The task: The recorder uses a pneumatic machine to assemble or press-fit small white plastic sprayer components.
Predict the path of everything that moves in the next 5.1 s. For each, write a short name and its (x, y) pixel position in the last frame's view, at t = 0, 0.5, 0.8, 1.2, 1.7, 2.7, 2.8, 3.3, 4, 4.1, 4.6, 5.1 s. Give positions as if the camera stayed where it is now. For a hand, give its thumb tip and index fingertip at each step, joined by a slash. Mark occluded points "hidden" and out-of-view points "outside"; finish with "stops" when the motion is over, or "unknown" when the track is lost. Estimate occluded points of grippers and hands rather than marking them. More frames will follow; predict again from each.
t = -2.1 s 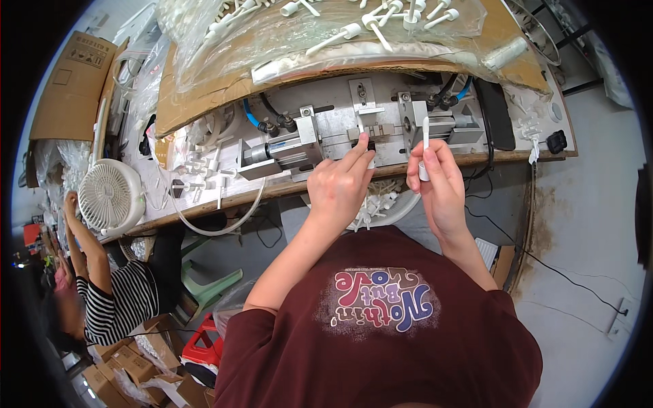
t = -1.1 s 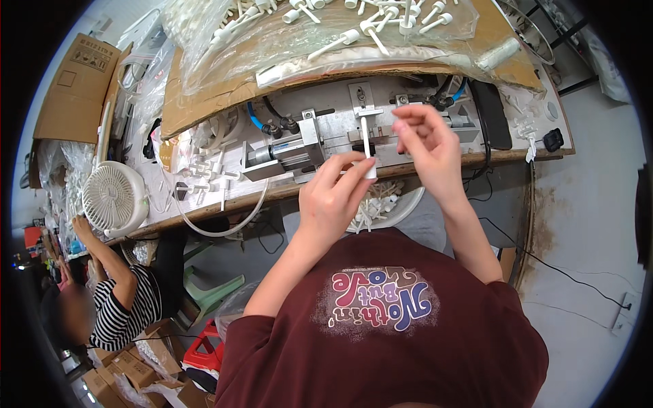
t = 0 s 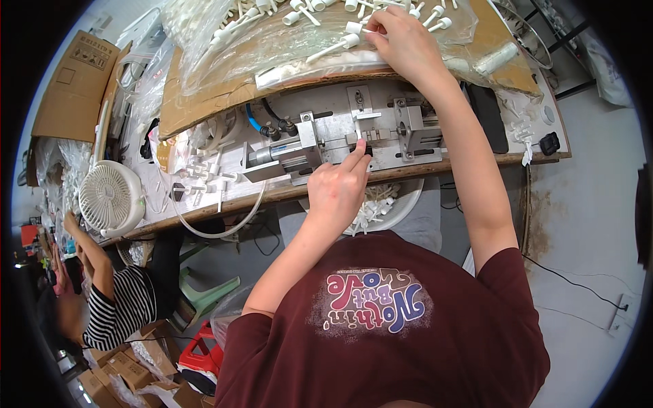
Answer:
white plastic sprayer nozzle: (360, 142) (368, 191) hidden hidden hidden hidden hidden hidden hidden hidden hidden hidden
white plastic sprayer nozzle: (363, 30) (396, 120) (375, 152) (359, 144) (358, 147) hidden hidden hidden hidden hidden hidden hidden
white plastic sprayer nozzle: (336, 47) (336, 47) (336, 47) (346, 38) (354, 56) (358, 142) (359, 140) (360, 143) hidden hidden hidden hidden
white plastic sprayer nozzle: hidden hidden hidden hidden hidden hidden hidden (384, 96) (360, 147) (360, 144) (359, 144) hidden
white plastic sprayer nozzle: hidden hidden hidden hidden hidden hidden hidden (393, 73) (416, 143) (418, 144) (426, 150) (394, 166)
white plastic sprayer nozzle: hidden hidden hidden hidden hidden hidden hidden (405, 72) (419, 163) (422, 165) (427, 171) (403, 184)
left hand: (364, 175)/(367, 159) (369, 215)/(369, 198) (355, 161)/(350, 140) (348, 43)/(339, 23) (372, 78)/(365, 54) (363, 177)/(364, 160) (365, 175)/(365, 160) (371, 179)/(367, 155) (366, 178)/(366, 163) (365, 174)/(367, 158) (366, 175)/(364, 159) (386, 197)/(391, 181)
right hand: (368, 34)/(376, 26) (381, 142)/(391, 112) (375, 181)/(376, 164) (367, 174)/(363, 159) (364, 176)/(363, 162) (380, 23)/(375, 16) (362, 15)/(370, 10) (372, 66)/(379, 91) (408, 138)/(394, 164) (408, 144)/(392, 165) (420, 144)/(393, 153) (394, 158)/(367, 165)

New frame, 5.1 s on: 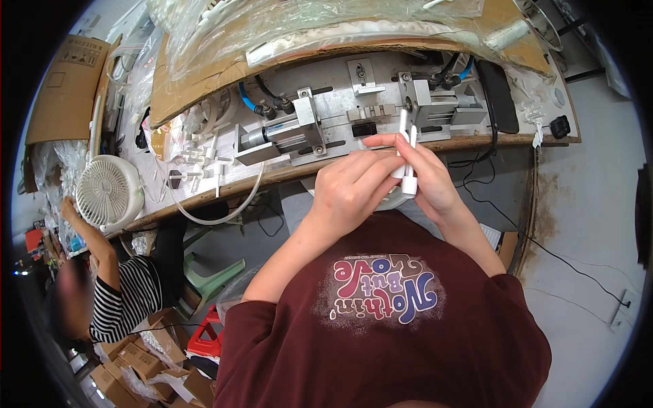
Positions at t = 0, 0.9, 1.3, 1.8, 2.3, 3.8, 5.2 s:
white plastic sprayer nozzle: (401, 143) (363, 119) (366, 127) hidden hidden hidden hidden
white plastic sprayer nozzle: (411, 163) (417, 166) (404, 164) (364, 122) (362, 113) hidden hidden
white plastic sprayer nozzle: (434, 168) (432, 164) (418, 162) (426, 168) (421, 152) hidden hidden
white plastic sprayer nozzle: hidden hidden hidden hidden hidden (392, 93) (361, 117)
white plastic sprayer nozzle: hidden hidden hidden hidden hidden (425, 55) (408, 144)
white plastic sprayer nozzle: hidden hidden hidden hidden hidden (373, 74) (426, 178)
left hand: (392, 177)/(398, 160) (369, 153)/(369, 136) (396, 193)/(402, 171) (372, 152)/(372, 135) (383, 166)/(384, 139) (391, 145)/(382, 111) (394, 173)/(388, 141)
right hand: (401, 135)/(372, 142) (427, 131)/(414, 160) (414, 127)/(398, 152) (434, 126)/(415, 160) (429, 121)/(419, 148) (400, 78)/(391, 61) (409, 156)/(408, 141)

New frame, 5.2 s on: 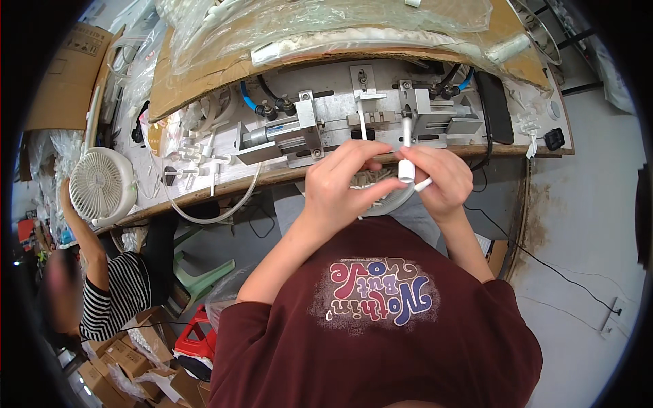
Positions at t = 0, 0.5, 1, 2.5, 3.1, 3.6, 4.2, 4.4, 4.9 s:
white plastic sprayer nozzle: (407, 151) (368, 133) (363, 126) hidden hidden hidden hidden hidden hidden
white plastic sprayer nozzle: (422, 185) (428, 160) (440, 139) (362, 123) (360, 125) hidden hidden hidden hidden
white plastic sprayer nozzle: hidden hidden hidden hidden hidden hidden (389, 1) (402, 1) (371, 137)
left hand: (391, 179)/(387, 147) (373, 166)/(372, 144) (369, 156)/(370, 141) (369, 160)/(370, 142) (367, 162)/(367, 146) (368, 196)/(366, 166) (382, 187)/(389, 165) (366, 166)/(368, 137) (373, 168)/(373, 140)
right hand: (407, 163)/(407, 148) (395, 147)/(404, 131) (442, 134)/(426, 129) outside (450, 3)/(457, 3) outside (400, 3)/outside (409, 12)/(405, 1) (387, 116)/(385, 113)

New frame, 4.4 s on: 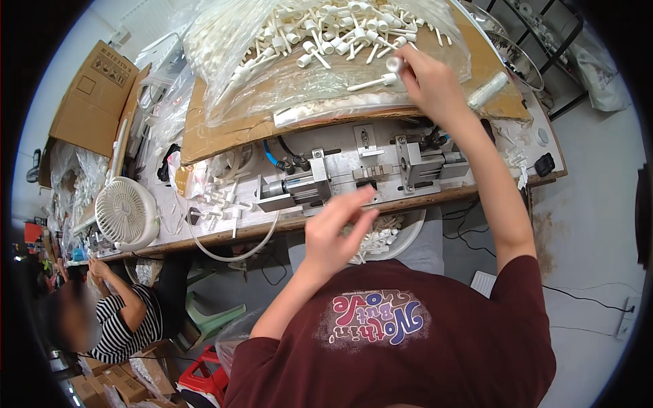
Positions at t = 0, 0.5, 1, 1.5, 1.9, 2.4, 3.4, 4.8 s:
white plastic sprayer nozzle: (395, 64) (373, 187) (381, 207) (374, 198) (368, 179) (367, 176) (373, 211) hidden
white plastic sprayer nozzle: (374, 83) (374, 83) (374, 83) (374, 83) (374, 83) (383, 83) (376, 184) hidden
left hand: (370, 212)/(371, 187) (375, 213)/(374, 190) (374, 240)/(377, 217) (375, 228)/(373, 208) (370, 205)/(371, 191) (370, 203)/(372, 192) (371, 235)/(373, 221) (385, 259)/(391, 235)
right hand: (400, 74)/(397, 64) (385, 169)/(384, 166) (392, 161)/(384, 172) (379, 164)/(382, 151) (392, 80)/(393, 72) (392, 94)/(395, 86) (385, 210)/(382, 197) (311, 62)/(326, 38)

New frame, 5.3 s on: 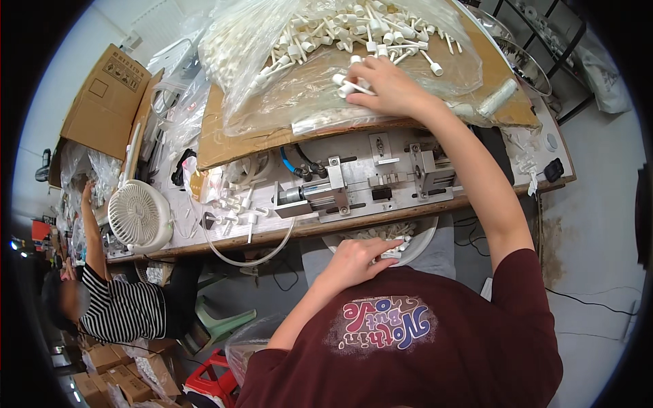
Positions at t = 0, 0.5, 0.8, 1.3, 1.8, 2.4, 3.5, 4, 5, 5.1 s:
white plastic sprayer nozzle: hidden hidden hidden hidden hidden (429, 66) (390, 186) (382, 190) (381, 180) (381, 180)
white plastic sprayer nozzle: hidden hidden hidden hidden (418, 71) (428, 77) (395, 173) (433, 161) (420, 166) (401, 180)
white plastic sprayer nozzle: hidden (392, 75) (410, 77) (432, 65) (440, 72) (448, 78) (404, 200) (436, 145) (428, 163) (409, 178)
white plastic sprayer nozzle: (352, 85) (379, 85) stops
white plastic sprayer nozzle: (348, 90) (367, 91) stops
left hand: (393, 263)/(401, 242) (395, 261)/(402, 241) (396, 260)/(403, 241) (395, 257)/(402, 239) (397, 252)/(403, 235) (397, 254)/(401, 235) (386, 220)/(385, 188) (386, 215)/(386, 201) (399, 216)/(397, 198) (412, 218)/(406, 196)
right hand: (350, 98)/(352, 80) (391, 83)/(384, 72) (405, 81)/(399, 72) (425, 66)/(419, 59) (429, 70)/(424, 65) (438, 58)/(430, 56) (401, 148)/(383, 146) (454, 154)/(443, 138) (435, 180)/(432, 162) (416, 194)/(411, 178)

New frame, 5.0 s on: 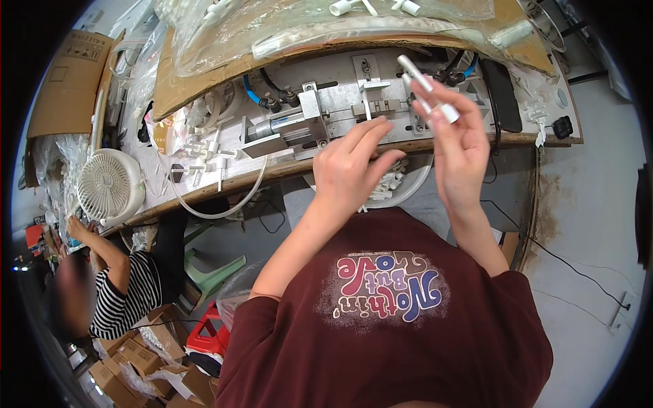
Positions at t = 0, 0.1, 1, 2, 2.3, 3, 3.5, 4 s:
white plastic sprayer nozzle: (417, 93) (393, 109) (369, 113) (383, 188) hidden hidden hidden hidden
white plastic sprayer nozzle: (428, 89) (403, 106) (416, 107) (371, 125) (367, 117) (374, 155) hidden hidden
left hand: (391, 152)/(387, 131) (407, 156)/(400, 129) (370, 146)/(374, 131) (378, 207)/(382, 189) (388, 213)/(389, 193) (382, 201)/(396, 168) unknown
right hand: (437, 111)/(433, 88) (413, 127)/(406, 107) (424, 128)/(418, 103) (379, 154)/(378, 142) (376, 149)/(373, 133) outside outside outside

